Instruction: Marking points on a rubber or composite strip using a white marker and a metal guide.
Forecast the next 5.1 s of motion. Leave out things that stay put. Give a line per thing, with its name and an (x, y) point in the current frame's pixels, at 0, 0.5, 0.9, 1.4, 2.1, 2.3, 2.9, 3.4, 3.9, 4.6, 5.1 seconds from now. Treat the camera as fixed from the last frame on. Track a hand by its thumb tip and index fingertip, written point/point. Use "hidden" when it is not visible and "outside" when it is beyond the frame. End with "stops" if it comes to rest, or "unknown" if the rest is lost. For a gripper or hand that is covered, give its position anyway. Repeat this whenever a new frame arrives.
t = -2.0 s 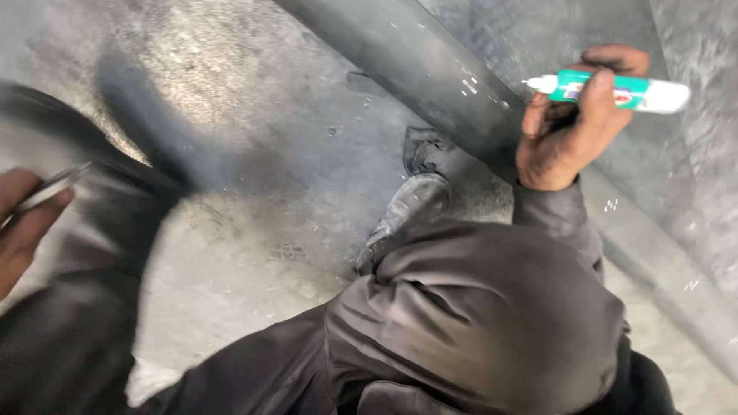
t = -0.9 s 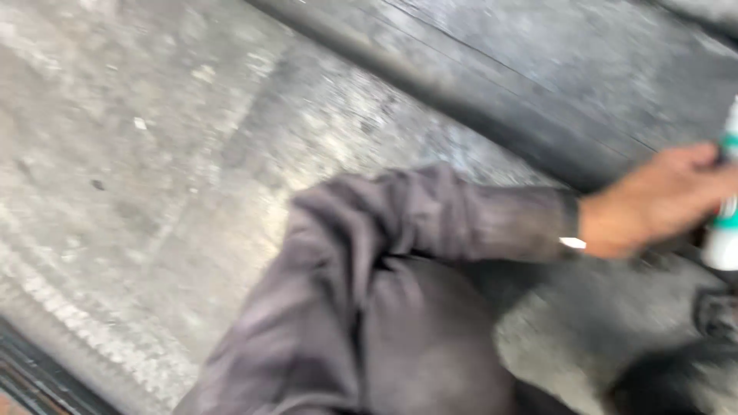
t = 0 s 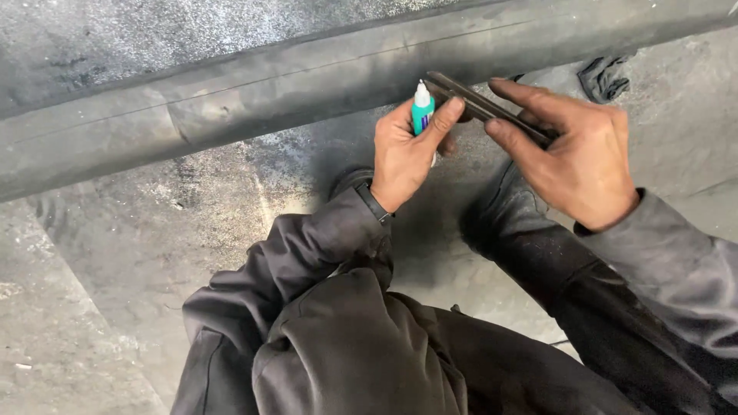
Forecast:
green and white marker pen: (424, 119) (416, 84) (418, 80) (416, 83) (407, 116) (410, 113) (426, 97) (419, 92) (390, 90) (402, 118) (415, 144)
dark metal divider compass: (490, 112) (489, 54) (488, 51) (479, 50) (449, 37) (442, 36) (469, 61) (452, 57) (414, 56) (480, 82) (400, 113)
left hand: (458, 109)/(462, 111) (443, 64)/(445, 55) (444, 59)/(448, 51) (441, 63)/(445, 55) (429, 99)/(435, 82) (432, 97)/(439, 82) (447, 72)/(460, 73) (438, 63)/(447, 72) (410, 59)/(420, 69) (420, 92)/(436, 93) (396, 116)/(430, 113)
right hand: (498, 127)/(502, 83) (496, 62)/(492, 39) (496, 60)/(493, 39) (491, 56)/(488, 38) (491, 50)/(492, 14) (495, 55)/(516, 33) (481, 71)/(501, 60) (484, 97)/(470, 54) (433, 90)/(454, 76) (521, 82)/(497, 86) (409, 172)/(424, 124)

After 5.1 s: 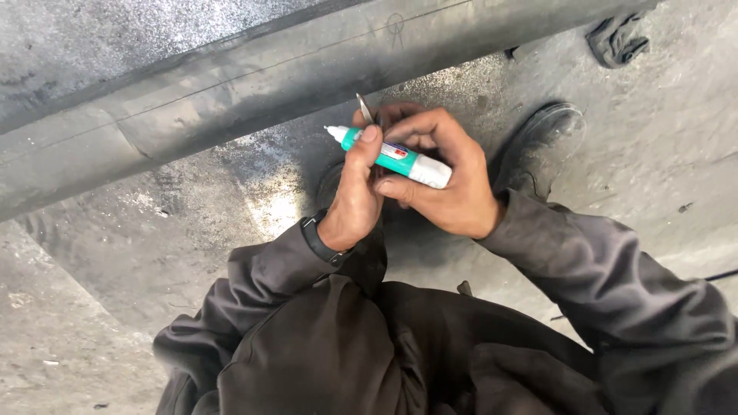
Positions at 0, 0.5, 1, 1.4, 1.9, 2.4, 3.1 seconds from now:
green and white marker pen: (389, 156) (495, 19) (475, 14) (467, 23) (465, 31) (468, 30) hidden
dark metal divider compass: (371, 120) (213, 112) (101, 88) (103, 88) (102, 93) (100, 94) (98, 100)
left hand: (365, 126)/(406, 116) (258, 110)/(229, 119) (153, 96)/(115, 116) (151, 89)/(122, 74) (148, 91)/(122, 95) stops
right hand: (381, 191)/(396, 135) (499, 17)/(483, 2) (424, 16)/outside (424, 18)/(430, 33) (424, 20)/(432, 40) (420, 24)/(430, 41) unknown

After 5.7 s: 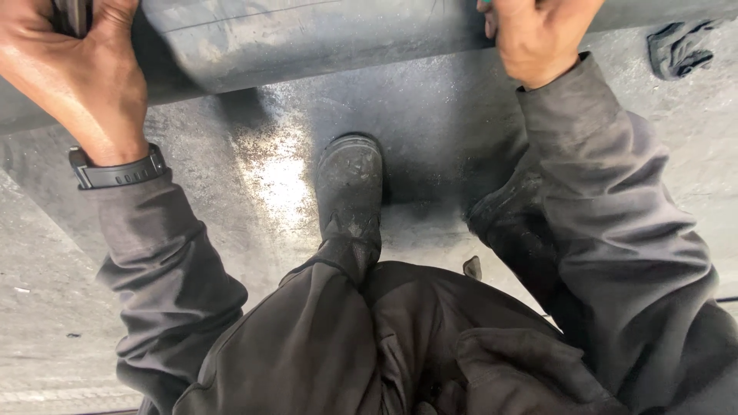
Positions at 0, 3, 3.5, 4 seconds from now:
green and white marker pen: hidden (200, 182) (206, 161) (225, 126)
dark metal divider compass: (73, 15) hidden (243, 53) hidden
left hand: (125, 4)/(105, 23) (167, 218)/(262, 224) (170, 126)/(208, 89) (182, 72)/(205, 54)

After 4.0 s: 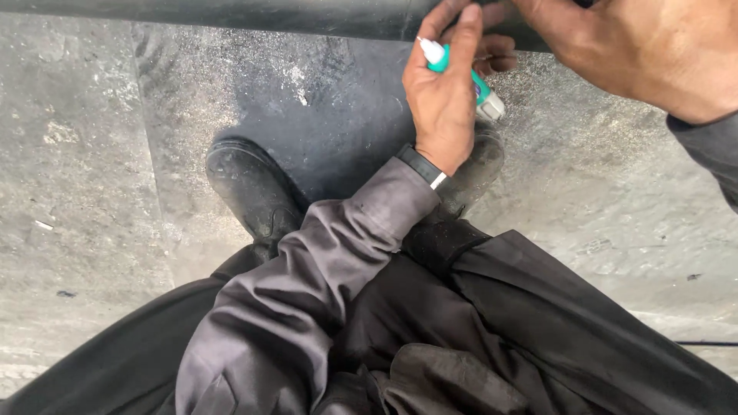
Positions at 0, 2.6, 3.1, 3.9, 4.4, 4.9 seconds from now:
green and white marker pen: (461, 81) (486, 55) (482, 47) (431, 61) (453, 103) (459, 69)
dark metal divider compass: hidden outside outside (416, 12) outside (511, 16)
left hand: (469, 17)/(474, 8) (511, 7)/outside outside outside (450, 20)/(490, 30) (451, 23)/outside
right hand: (550, 2)/outside outside outside (460, 46)/outside outside (555, 41)/(535, 41)

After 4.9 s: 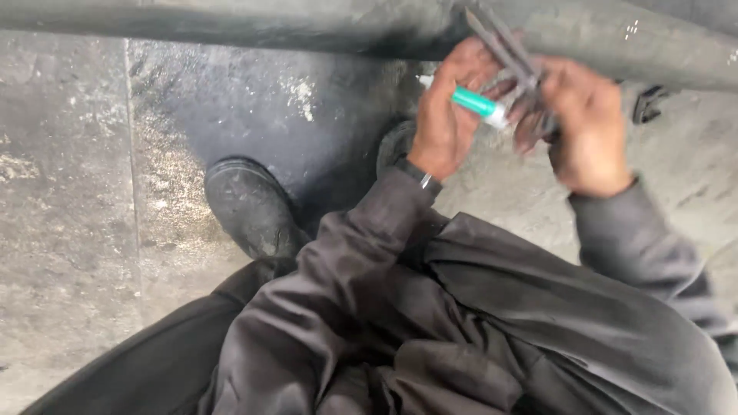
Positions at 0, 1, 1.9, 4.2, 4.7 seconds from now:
green and white marker pen: (467, 100) (522, 25) hidden (506, 25) outside
dark metal divider compass: (515, 65) (316, 120) outside hidden hidden
left hand: (464, 66)/(493, 41) (361, 132)/(307, 109) outside unknown
right hand: (553, 84)/(531, 82) (492, 19)/(494, 23) (476, 7)/(466, 20) (474, 8)/(465, 33) unknown

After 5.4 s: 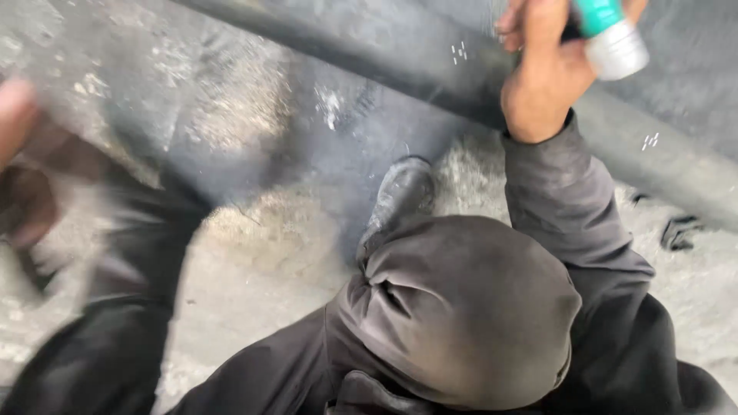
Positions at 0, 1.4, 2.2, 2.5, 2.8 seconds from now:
green and white marker pen: (600, 17) outside (182, 38) stops
dark metal divider compass: (25, 248) hidden outside stops
left hand: (104, 56)/(125, 82) outside outside outside outside

